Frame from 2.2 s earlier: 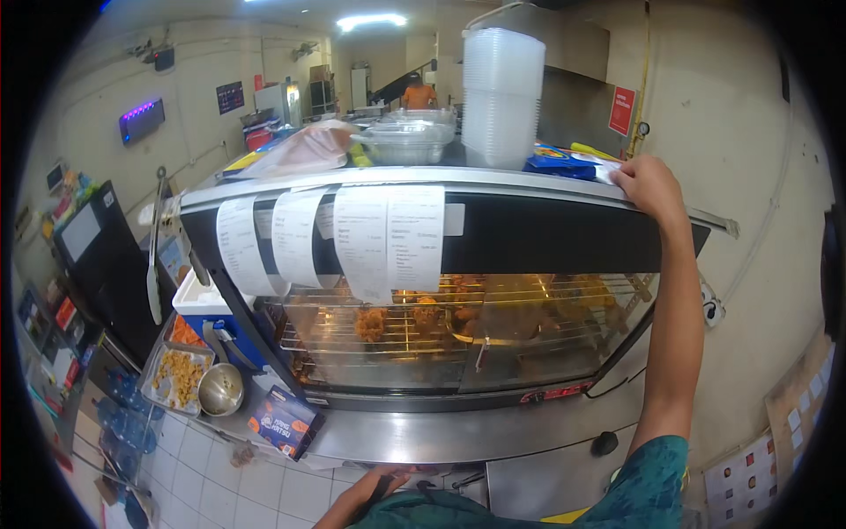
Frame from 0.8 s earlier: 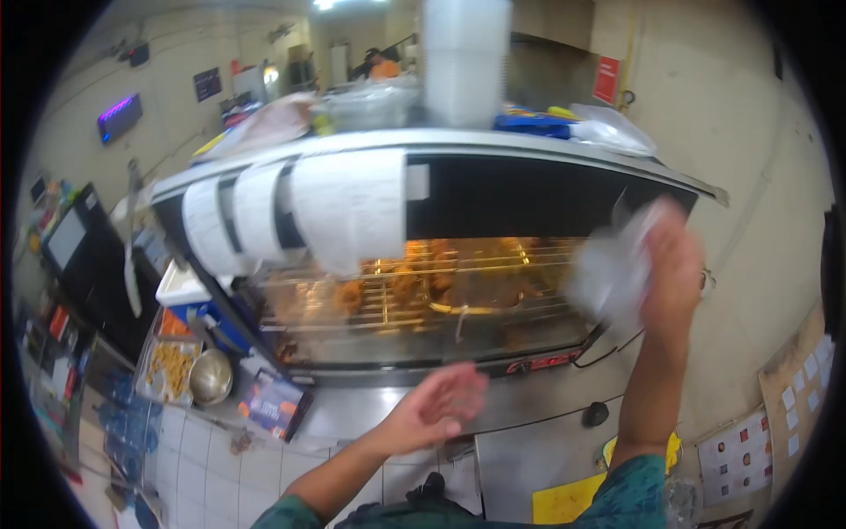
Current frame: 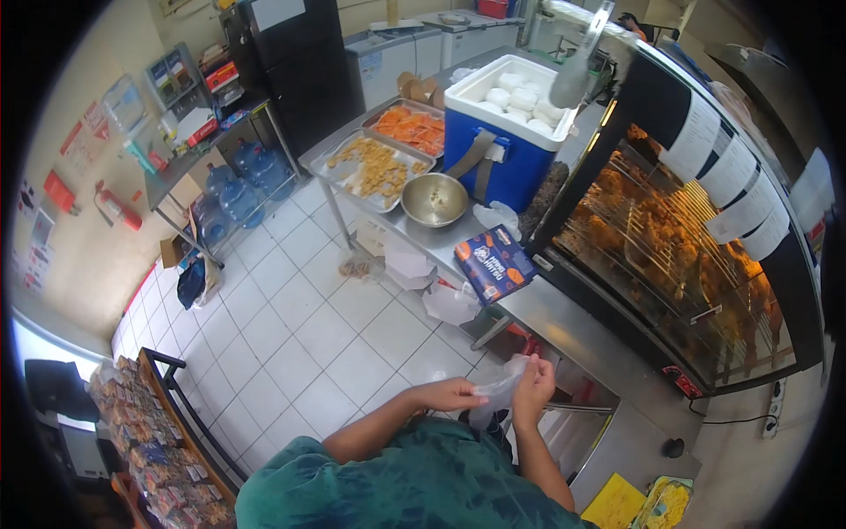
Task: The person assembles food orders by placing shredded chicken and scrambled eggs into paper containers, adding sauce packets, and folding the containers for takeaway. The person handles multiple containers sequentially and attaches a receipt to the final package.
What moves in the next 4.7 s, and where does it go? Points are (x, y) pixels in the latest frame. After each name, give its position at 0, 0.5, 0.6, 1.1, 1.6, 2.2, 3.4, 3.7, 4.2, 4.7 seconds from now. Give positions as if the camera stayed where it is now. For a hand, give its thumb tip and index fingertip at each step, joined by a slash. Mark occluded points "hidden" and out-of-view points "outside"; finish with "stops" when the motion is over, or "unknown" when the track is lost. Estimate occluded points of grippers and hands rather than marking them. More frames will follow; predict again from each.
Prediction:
left hand: (484, 405)/(488, 405) (446, 359)/(456, 364) (437, 352)/(448, 357) (402, 323)/(411, 334) (421, 343)/(424, 356) (438, 365)/(431, 371) (438, 394)/(431, 392) (424, 352)/(434, 353) (416, 317)/(430, 302) (370, 282)/(417, 268)
right hand: (532, 357)/(527, 369) (498, 340)/(505, 338) (491, 339)/(496, 338) (460, 359)/(460, 368) (464, 375)/(476, 370) (425, 381)/(433, 384) (454, 355)/(464, 373) (459, 344)/(469, 342) (431, 351)/(435, 346) (409, 350)/(413, 347)

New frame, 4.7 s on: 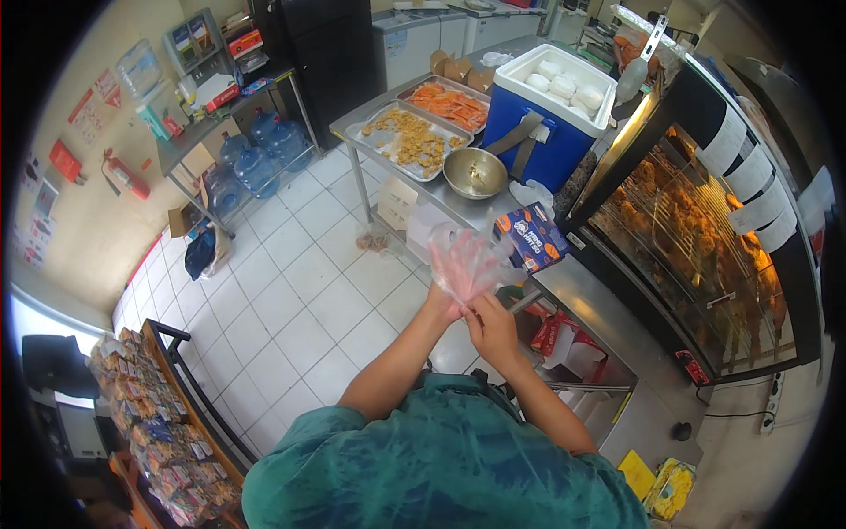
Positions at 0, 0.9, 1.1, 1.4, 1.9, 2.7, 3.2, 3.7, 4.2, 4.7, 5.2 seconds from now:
brown paper container with rice: (440, 62) (440, 62) (440, 62) (440, 62) (440, 62) (440, 62) (440, 62) (449, 71) (432, 68) (369, 93) (359, 105)
handful of fried chicken pieces: hidden hidden hidden hidden (417, 149) (423, 122) (380, 95) (331, 94) (331, 92) (338, 91) (365, 110)
left hand: (425, 244)/(468, 235) (372, 166)/(387, 167) (319, 150)/(358, 123) (304, 132)/(342, 111) (423, 159)/(439, 143) (427, 106)/(433, 114) (383, 87)/(387, 92) (334, 84)/(340, 87) (336, 83)/(339, 85) (336, 83)/(347, 85) (361, 108)/(371, 113)
right hand: (464, 313)/(468, 311) (409, 208)/(412, 195) (378, 183)/(370, 185) (342, 183)/(334, 185) (391, 191)/(393, 194) (448, 151)/(450, 155) (423, 82)/(431, 80) (439, 82)/(442, 84) (427, 77)/(433, 72) (364, 109)/(364, 106) (348, 123)/(355, 116)

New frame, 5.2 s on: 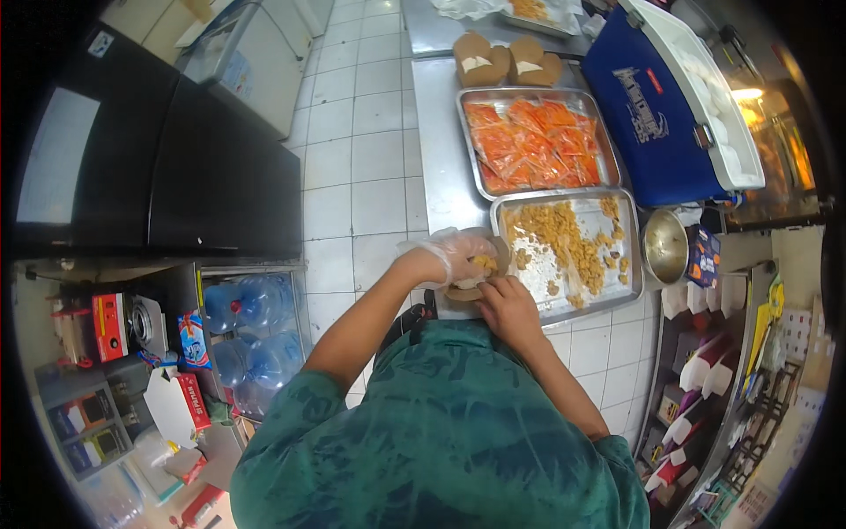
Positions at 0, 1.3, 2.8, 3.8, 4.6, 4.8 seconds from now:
brown paper container with rice: (476, 268) (472, 268) (472, 268) (453, 212) stops
brown paper container with rice: (480, 62) (480, 62) (480, 62) (506, 234) (460, 275) (460, 275)
handful of fried chicken pieces: (484, 263) (456, 219) stops
left hand: (475, 267)/(490, 256) (590, 288)/(595, 277) (433, 286)/(417, 272) (435, 233)/(433, 243) (579, 295)/(584, 269) (585, 291)/(594, 262)
right hand: (486, 305)/(486, 289) (627, 332)/(629, 327) (571, 134)/(573, 123) (547, 268)/(539, 258) (624, 295)/(626, 283) (651, 308)/(653, 298)

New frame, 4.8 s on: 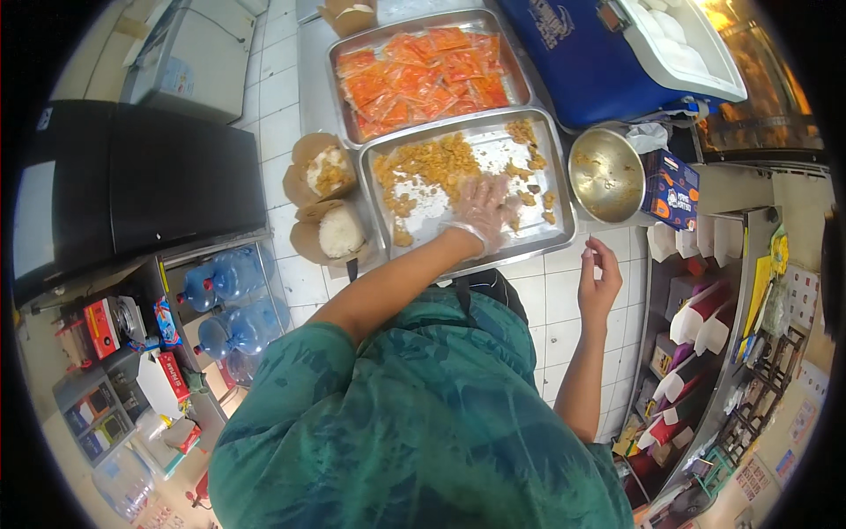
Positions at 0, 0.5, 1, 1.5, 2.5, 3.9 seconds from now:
left hand: (503, 233)/(514, 198) (530, 200)/(533, 170) (523, 203)/(521, 194) (396, 160)/(421, 174) (419, 243)/(420, 238) (286, 251)/(284, 245)
right hand: (587, 253)/(590, 241) (577, 283)/(576, 277) (592, 288)/(591, 282) (574, 267)/(572, 261) (558, 259)/(556, 253) (526, 218)/(525, 211)

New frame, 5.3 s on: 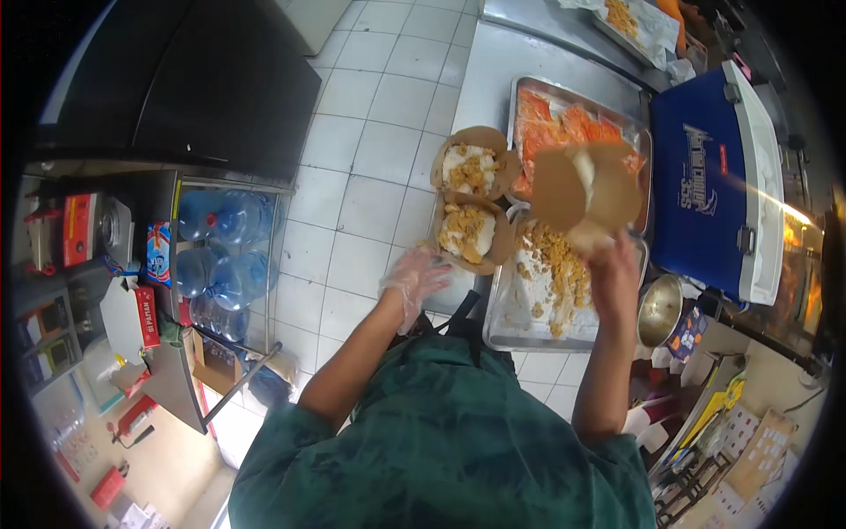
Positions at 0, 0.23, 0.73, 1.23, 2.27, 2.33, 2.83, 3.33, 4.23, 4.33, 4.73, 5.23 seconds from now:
brown paper container with rice: (584, 193) (472, 315) (458, 321) (465, 297) stops
left hand: (428, 246)/(430, 245) (387, 251)/(387, 246) (392, 286)/(392, 284) (456, 318)/(453, 293) (589, 240)/(592, 240) (604, 246)/(604, 246) (602, 271)/(607, 261) (594, 323)/(602, 304) (497, 301)/(503, 286) (459, 297)/(466, 280) (523, 292)/(526, 263) (504, 253)/(505, 237)
right hand: (603, 226)/(604, 200) (497, 352)/(499, 321) (460, 360)/(465, 334) (506, 370)/(500, 353) (618, 385)/(619, 376) (620, 385)/(621, 377) (618, 397)/(623, 389) (619, 395)/(625, 387) (620, 370)/(624, 360) (620, 364)/(624, 353) (616, 361)/(620, 349) (605, 368)/(613, 355)

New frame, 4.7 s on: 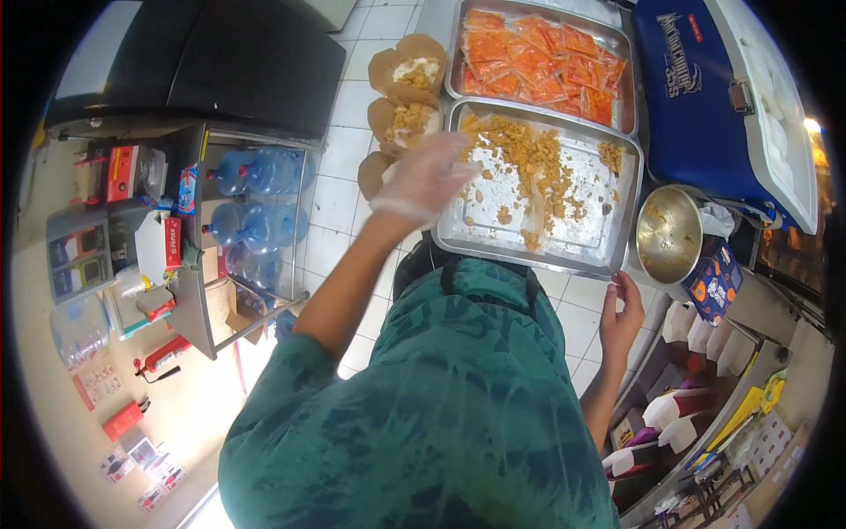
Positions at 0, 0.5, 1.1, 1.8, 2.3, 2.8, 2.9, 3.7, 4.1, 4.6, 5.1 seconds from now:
left hand: (462, 175)/(463, 145) (478, 165)/(479, 150) (404, 163)/(408, 152) (506, 153)/(502, 136) (506, 154)/(512, 150) (466, 161)/(468, 152) (425, 156)/(430, 147) (392, 194)/(395, 194) (396, 195)/(394, 196) (388, 199)/(385, 201) (387, 194)/(379, 190)
right hand: (614, 287)/(620, 273) (600, 295)/(611, 280) (609, 291)/(618, 278) (605, 281)/(614, 266) (609, 292)/(617, 277) (603, 278)/(610, 264) (602, 277)/(610, 263) (593, 269)/(600, 254) (590, 265)/(597, 250) (594, 267)/(602, 253) (593, 261)/(600, 245)

